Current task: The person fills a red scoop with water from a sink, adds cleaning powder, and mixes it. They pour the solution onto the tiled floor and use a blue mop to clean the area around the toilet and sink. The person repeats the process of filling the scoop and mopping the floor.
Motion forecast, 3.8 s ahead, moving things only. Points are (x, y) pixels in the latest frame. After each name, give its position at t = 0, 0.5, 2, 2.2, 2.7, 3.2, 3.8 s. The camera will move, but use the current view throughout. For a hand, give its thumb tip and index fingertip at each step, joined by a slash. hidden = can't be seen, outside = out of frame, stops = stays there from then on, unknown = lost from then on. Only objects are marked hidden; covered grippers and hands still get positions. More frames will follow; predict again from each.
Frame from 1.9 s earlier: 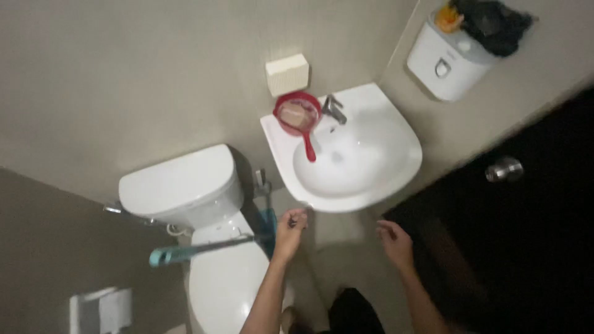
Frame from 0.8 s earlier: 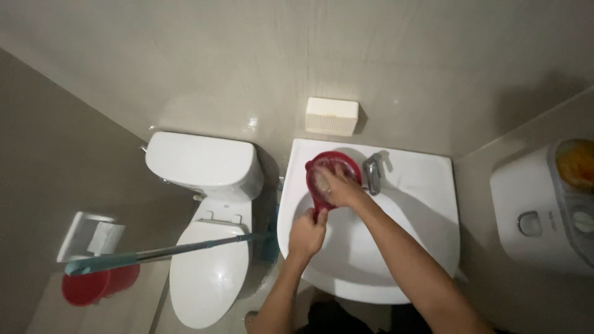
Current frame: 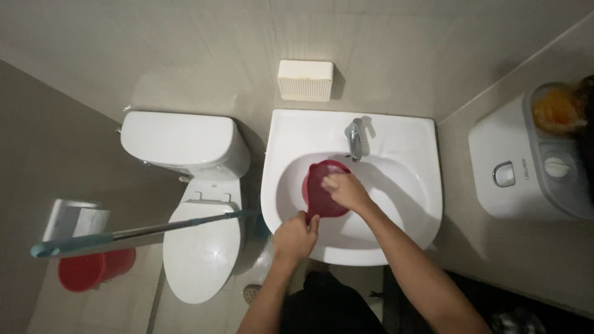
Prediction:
red plastic scoop: (325, 189) (321, 186) (306, 187) (300, 195) (269, 228) outside outside
tan sponge pad: (328, 183) (360, 183) (350, 188) (328, 177) (294, 162) (242, 204) (242, 204)
left hand: (317, 216)/(305, 223) (314, 215)/(302, 217) (296, 223)/(288, 223) (292, 228)/(285, 227) (267, 269)/(262, 262) outside outside
right hand: (325, 187)/(329, 188) (360, 178)/(358, 178) (349, 182)/(350, 189) (326, 180)/(328, 168) (294, 162)/(295, 145) (225, 245)/(220, 237) outside

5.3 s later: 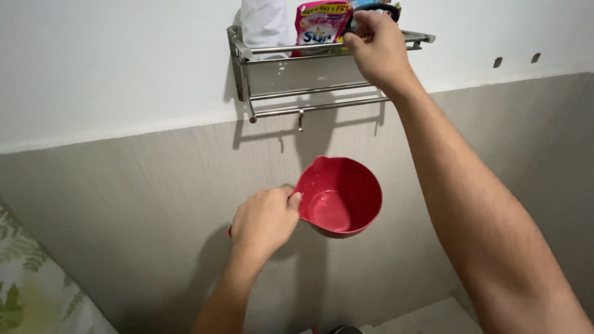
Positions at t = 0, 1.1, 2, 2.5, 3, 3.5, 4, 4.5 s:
red plastic scoop: (336, 197) (432, 308) outside hidden hidden hidden hidden hidden
pink Surf detergent sachet: (322, 26) (489, 284) hidden hidden hidden hidden hidden hidden
left hand: (296, 195)/(291, 201) (395, 281)/(382, 281) outside unknown
right hand: (347, 34)/(357, 12) (527, 288)/(517, 281) unknown

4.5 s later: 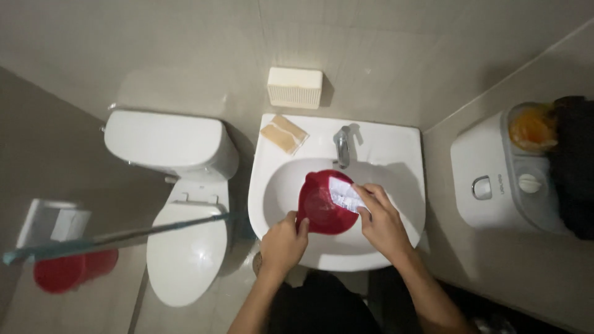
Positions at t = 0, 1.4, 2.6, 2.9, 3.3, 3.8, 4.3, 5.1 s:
pink Surf detergent sachet: (345, 194) (374, 172) (357, 126) (363, 132) (357, 131) stops
chrome faucet lever: (342, 142) (342, 142) (342, 142) (342, 142) (334, 153) (341, 145) stops
left hand: (306, 219)/(297, 219) (305, 221)/(299, 222) (307, 222)/(302, 223) (313, 223)/(308, 223) (312, 224)/(306, 225) (311, 218)/(305, 218) (317, 231)/(308, 218) (318, 231)/(307, 212)
right hand: (359, 208)/(355, 183) (386, 164)/(362, 160) (369, 128)/(366, 126) (373, 136)/(374, 129) (339, 156)/(342, 147) (358, 173)/(357, 169) (334, 196)/(323, 192) (322, 226)/(327, 225)

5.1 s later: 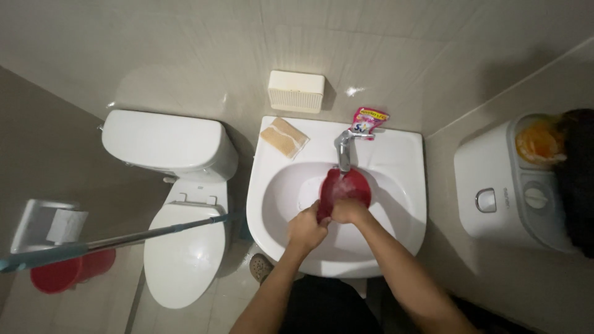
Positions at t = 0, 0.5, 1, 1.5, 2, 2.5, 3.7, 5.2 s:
chrome faucet lever: (351, 135) (351, 135) (351, 135) (351, 135) (351, 135) (351, 135) (351, 135) (374, 131)
left hand: (328, 220)/(320, 200) (331, 213)/(323, 198) (336, 218)/(328, 198) (335, 215)/(325, 192) (332, 212)/(320, 191) (333, 213)/(322, 191) (339, 215)/(326, 194) (338, 209)/(327, 191)
right hand: (333, 215)/(337, 215) (339, 204)/(334, 197) (340, 202)/(334, 190) (339, 197)/(336, 182) (338, 196)/(333, 191) (336, 198)/(329, 188) (352, 169)/(353, 172) (380, 149)/(396, 126)

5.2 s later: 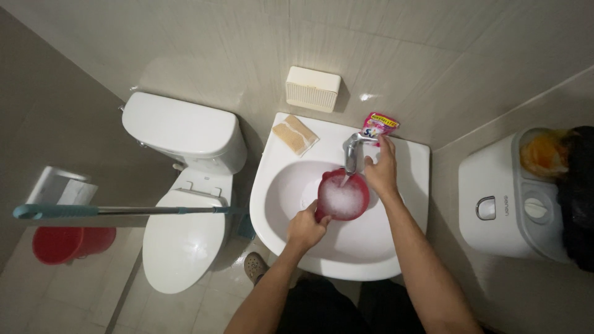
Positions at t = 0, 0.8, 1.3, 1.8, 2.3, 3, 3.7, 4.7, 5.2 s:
red plastic scoop: (343, 196) (266, 235) outside outside outside outside outside outside outside
chrome faucet lever: (360, 140) (326, 104) stops
left hand: (330, 218)/(318, 201) (261, 274)/(239, 252) outside outside outside outside outside outside outside
right hand: (367, 158)/(380, 135) (304, 191)/(299, 177) (152, 302)/(146, 292) outside outside outside outside outside outside

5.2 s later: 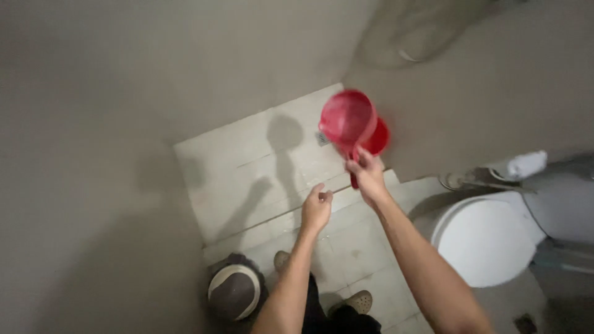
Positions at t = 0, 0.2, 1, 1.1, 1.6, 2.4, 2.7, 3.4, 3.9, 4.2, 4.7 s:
red plastic scoop: (348, 121) (401, 163) outside outside outside outside outside outside outside outside outside
left hand: (330, 192)/(322, 184) (375, 208)/(369, 201) outside outside outside outside outside outside outside outside outside
right hand: (349, 164)/(351, 150) (403, 206)/(398, 195) outside outside outside outside outside outside outside outside outside

